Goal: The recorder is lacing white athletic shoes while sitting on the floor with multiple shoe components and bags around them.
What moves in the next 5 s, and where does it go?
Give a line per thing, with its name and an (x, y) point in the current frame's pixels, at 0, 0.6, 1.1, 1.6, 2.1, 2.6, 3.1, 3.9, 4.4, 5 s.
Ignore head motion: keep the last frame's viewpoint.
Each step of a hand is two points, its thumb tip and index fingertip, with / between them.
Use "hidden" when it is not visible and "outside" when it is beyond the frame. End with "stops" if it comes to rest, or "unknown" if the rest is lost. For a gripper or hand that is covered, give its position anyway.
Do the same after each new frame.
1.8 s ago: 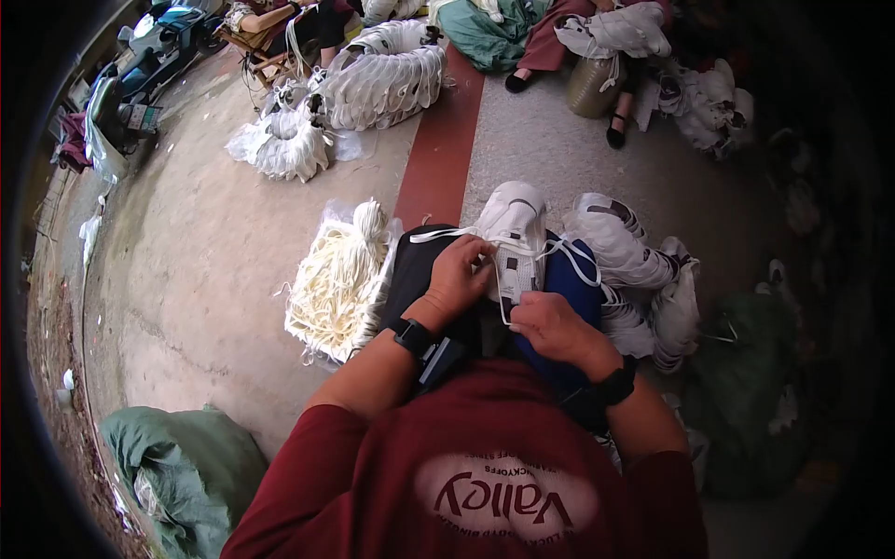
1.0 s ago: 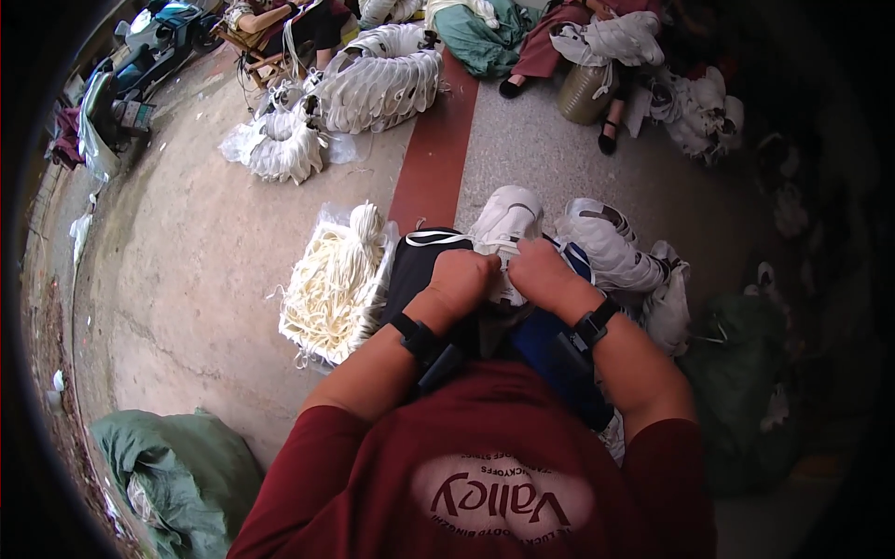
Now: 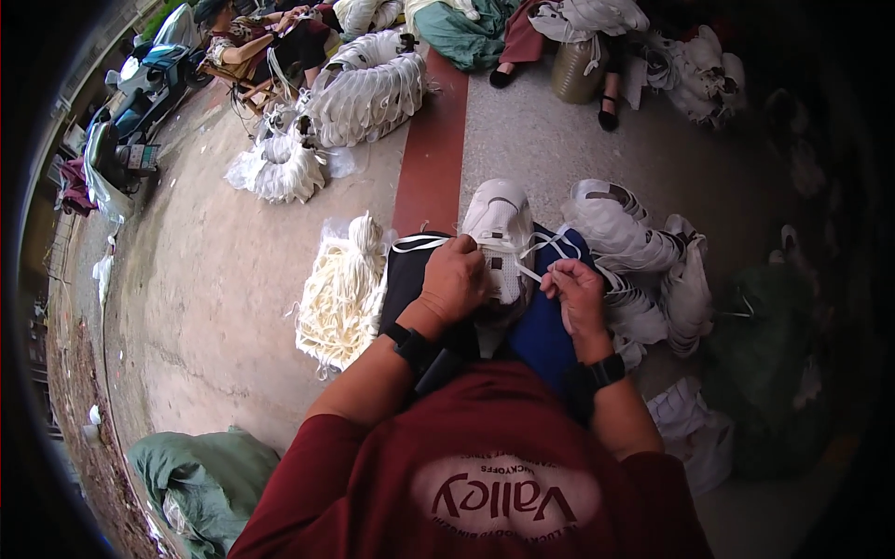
left hand: (485, 275)/(479, 269) (484, 267)/(485, 265) (489, 265)/(487, 264) (505, 269)/(507, 261) (507, 282)/(501, 284) (487, 303)/(483, 307) (489, 300)/(488, 303) (493, 263)/(490, 258) (486, 262)/(480, 259) (482, 264)/(481, 260)
right hand: (556, 271)/(550, 269) (553, 274)/(550, 269) (558, 273)/(556, 268) (552, 271)/(550, 266) (532, 262)/(526, 263) (519, 268)/(520, 267) (509, 262)/(510, 260) (510, 262)/(510, 257) (507, 275)/(505, 256) (511, 273)/(504, 258)

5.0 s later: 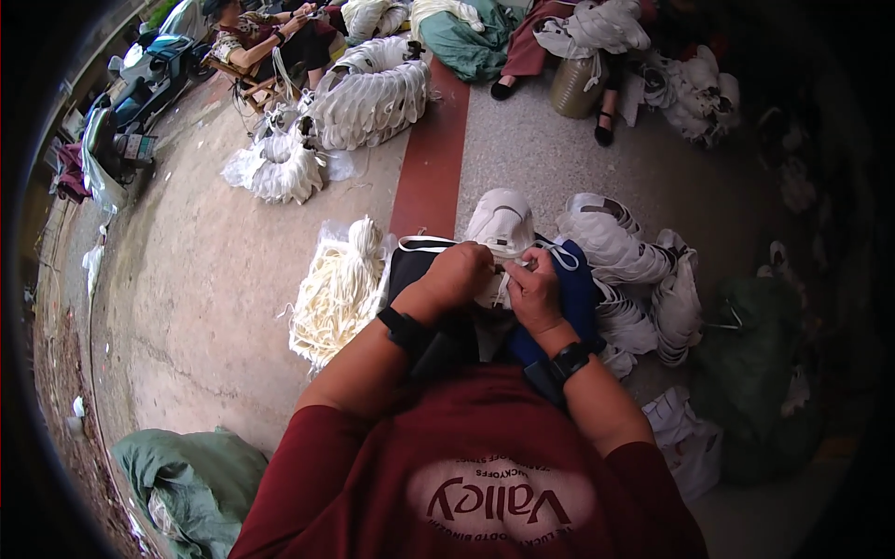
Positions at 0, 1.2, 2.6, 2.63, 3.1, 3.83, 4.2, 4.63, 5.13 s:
left hand: (484, 270)/(482, 266) (307, 299)/(307, 297) (479, 256)/(469, 255) (476, 256)/(467, 254) (455, 276)/(443, 262) (489, 275)/(490, 262) (489, 265)/(485, 261) (488, 280)/(484, 274) (447, 258)/(443, 256)
right hand: (511, 279)/(505, 265) (642, 316)/(644, 310) (533, 263)/(536, 263) (537, 264)/(541, 263) (538, 280)/(549, 264) (517, 270)/(531, 273) (519, 268)/(529, 270) (532, 285)/(523, 279) (553, 288)/(550, 285)

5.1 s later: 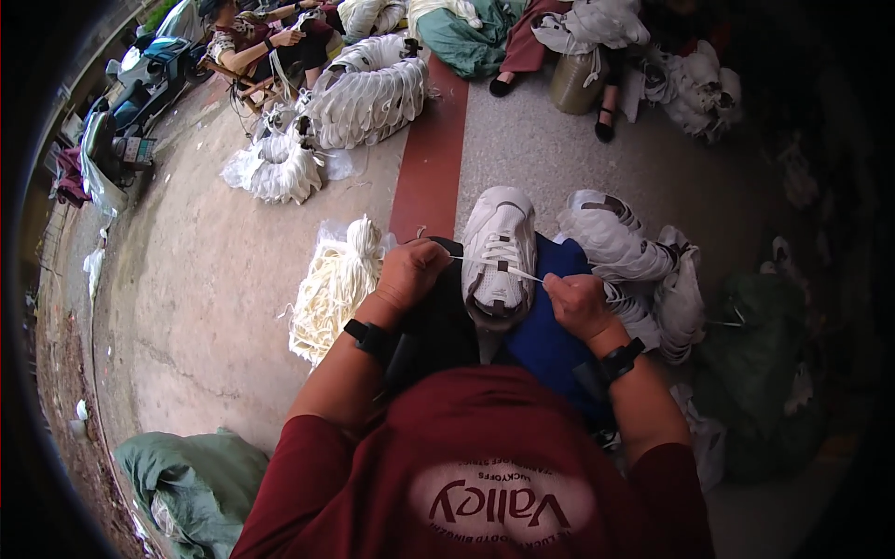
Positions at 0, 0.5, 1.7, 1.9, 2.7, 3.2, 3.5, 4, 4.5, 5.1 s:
left hand: (446, 258)/(442, 256) (488, 286)/(495, 274) (489, 261)/(484, 257) (489, 264)/(485, 261) (417, 273)/(419, 272) (291, 324)/(291, 324) (360, 297)/(357, 306) (469, 265)/(460, 268) (481, 271)/(474, 279) (518, 277)/(511, 275)
right hand: (554, 287)/(550, 285) (526, 287)/(534, 279) (521, 270)/(525, 266) (527, 265)/(526, 262) (600, 292)/(600, 291) (666, 356)/(664, 357) (617, 327)/(618, 331) (531, 268)/(542, 274) (519, 274)/(528, 271) (529, 276)/(528, 267)

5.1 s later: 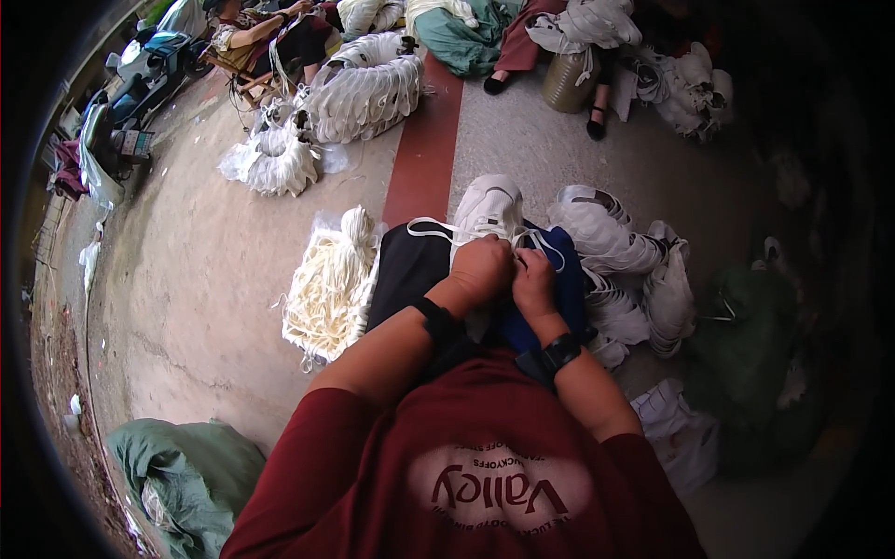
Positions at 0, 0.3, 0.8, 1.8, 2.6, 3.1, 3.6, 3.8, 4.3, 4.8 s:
flat white shoelace: (491, 229) (484, 243) (489, 230) (495, 226) (500, 237) (488, 254) (488, 253) (487, 253) (488, 251) (489, 244)
left hand: (506, 261)/(500, 259) (454, 271)/(447, 271) (466, 243)/(463, 244) (463, 253)/(467, 244) (503, 271)/(494, 266) (369, 266)/(368, 267) (349, 269)/(350, 268) (335, 270)/(334, 270) (442, 285)/(440, 294) (497, 271)/(495, 282)
right hand: (517, 261)/(516, 252) (502, 262)/(504, 258) (486, 267)/(480, 250) (478, 252)/(478, 247) (537, 306)/(534, 312) (573, 296)/(584, 289) (614, 302)/(617, 300) (620, 297)/(623, 298) (534, 273)/(533, 276) (511, 263)/(520, 267)

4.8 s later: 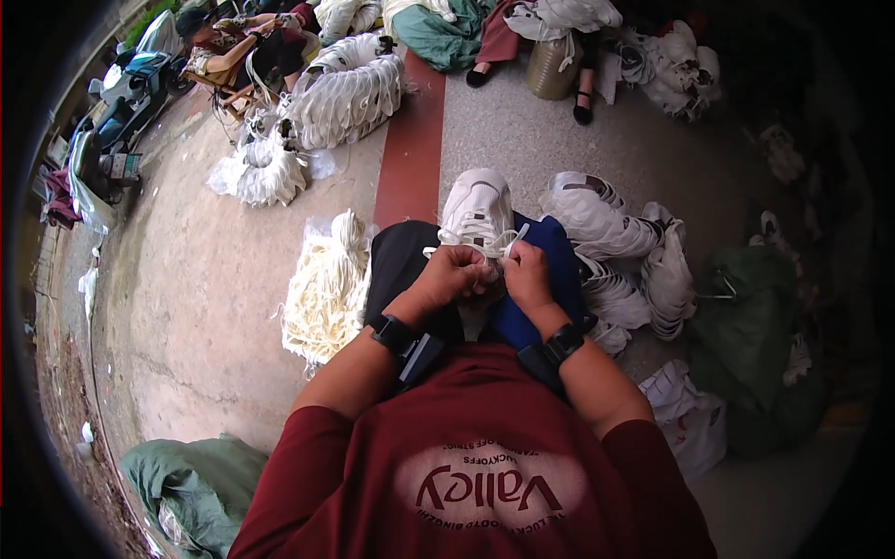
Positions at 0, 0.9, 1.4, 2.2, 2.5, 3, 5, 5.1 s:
white sneaker upper: (477, 232) (474, 235) (475, 227) (475, 225) (473, 226) (476, 231) (472, 228) (498, 226)
flat white shoelace: (478, 239) (468, 246) (460, 238) (465, 236) (462, 240) (469, 242) (504, 231) (534, 231)
left hand: (488, 267)/(487, 277) (437, 273)/(431, 276) (449, 249)/(449, 250) (454, 252)/(449, 255) (456, 262)/(451, 255) (451, 247)/(440, 224) (447, 265)/(446, 233) (457, 251)/(455, 225)
right hand: (502, 257)/(512, 261) (501, 270)/(507, 271) (465, 268)/(459, 264) (466, 262)/(465, 255) (474, 271)/(472, 272) (482, 305)/(483, 302) (449, 294)/(449, 269) (461, 278)/(462, 250)

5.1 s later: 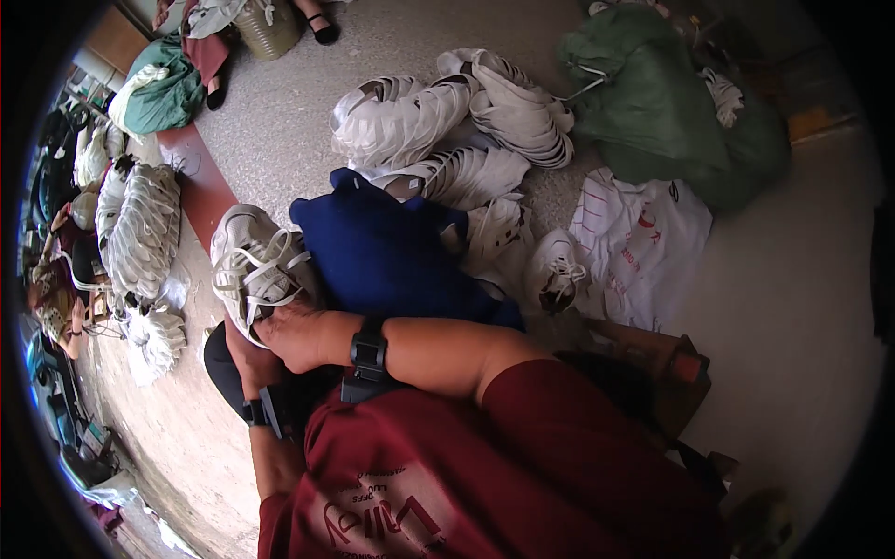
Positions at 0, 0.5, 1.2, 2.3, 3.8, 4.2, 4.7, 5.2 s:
white sneaker upper: (259, 270) (351, 139) (620, 249) (555, 262) (552, 286) stops
flat white shoelace: (263, 270) (475, 261) (644, 258) (581, 273) (570, 290) stops
white sneaker upper: (498, 238) (498, 238) (498, 238) (498, 238) (528, 190) (536, 125) (298, 186) (73, 359)
left hand: (261, 317)/(243, 293) (287, 271)/(260, 253) (270, 284)/(257, 271) (272, 281)/(262, 273) (278, 284)/(266, 271) (287, 279)/(273, 259) (316, 325)/(256, 210) (146, 525)/(54, 384)
right hand: (276, 346)/(254, 323) (432, 182)/(448, 136) (601, 276)/(617, 266) (548, 316)/(555, 306) (565, 175)/(562, 163) (577, 108)/(557, 82) (366, 21)/(274, 19) unknown

